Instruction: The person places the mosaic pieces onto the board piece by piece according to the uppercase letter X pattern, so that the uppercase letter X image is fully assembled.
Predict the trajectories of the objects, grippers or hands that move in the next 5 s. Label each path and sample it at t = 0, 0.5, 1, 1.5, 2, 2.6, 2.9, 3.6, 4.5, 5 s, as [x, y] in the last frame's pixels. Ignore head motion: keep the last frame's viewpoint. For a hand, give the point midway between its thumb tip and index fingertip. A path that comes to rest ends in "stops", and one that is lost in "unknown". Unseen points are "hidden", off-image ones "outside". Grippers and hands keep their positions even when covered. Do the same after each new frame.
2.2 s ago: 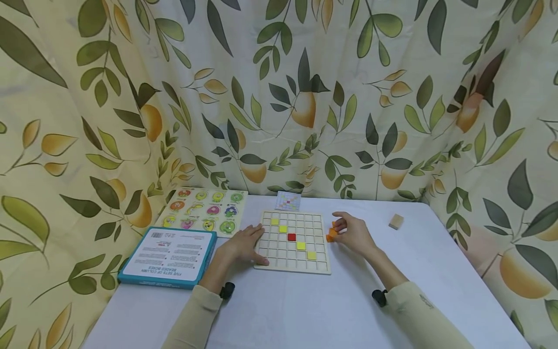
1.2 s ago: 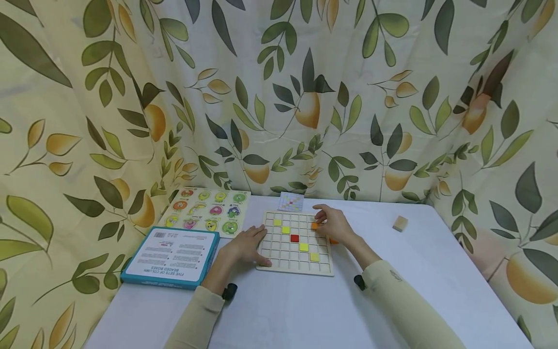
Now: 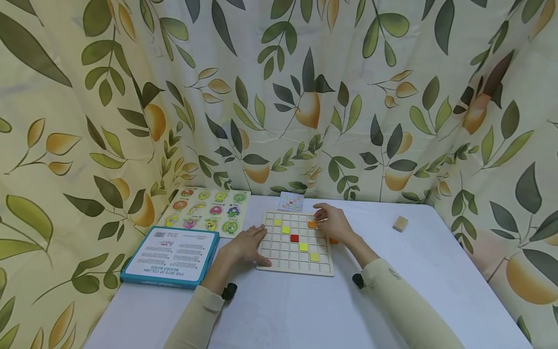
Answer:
orange square tile: [333, 240] [333, 240] [333, 240] [335, 240] [332, 236] [320, 233] [315, 231] [307, 231] stops
right hand: [326, 215] [338, 222] [345, 232] [347, 233] [341, 228] [331, 224] [325, 224] [317, 224] [317, 224] [339, 223]

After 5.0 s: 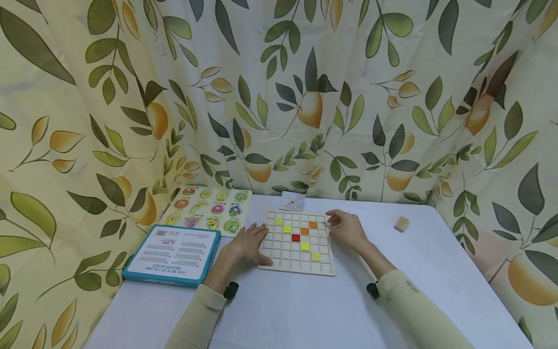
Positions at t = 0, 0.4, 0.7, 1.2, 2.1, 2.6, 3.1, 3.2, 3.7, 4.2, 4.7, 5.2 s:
orange square tile: hidden [341, 227] [340, 227] [340, 230] [322, 232] [305, 235] [294, 240] [291, 240] [285, 243] stops
right hand: [340, 222] [348, 222] [349, 224] [349, 225] [329, 226] [312, 229] [298, 233] [296, 233] [292, 236] [292, 237] [296, 237] [316, 221]

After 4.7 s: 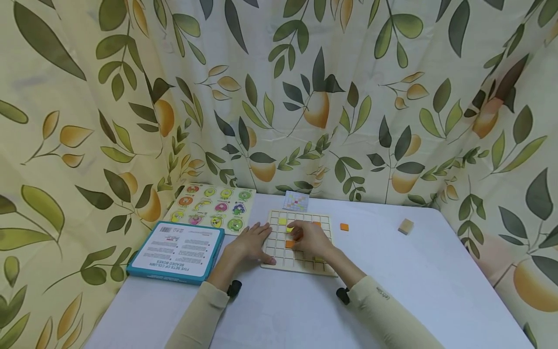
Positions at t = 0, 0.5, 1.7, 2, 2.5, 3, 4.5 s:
orange square tile: [344, 227] [344, 227] hidden hidden [345, 225] [338, 225] [302, 238]
right hand: [299, 237] [321, 221] [354, 220] [355, 221] [355, 220] [347, 220] [309, 233]

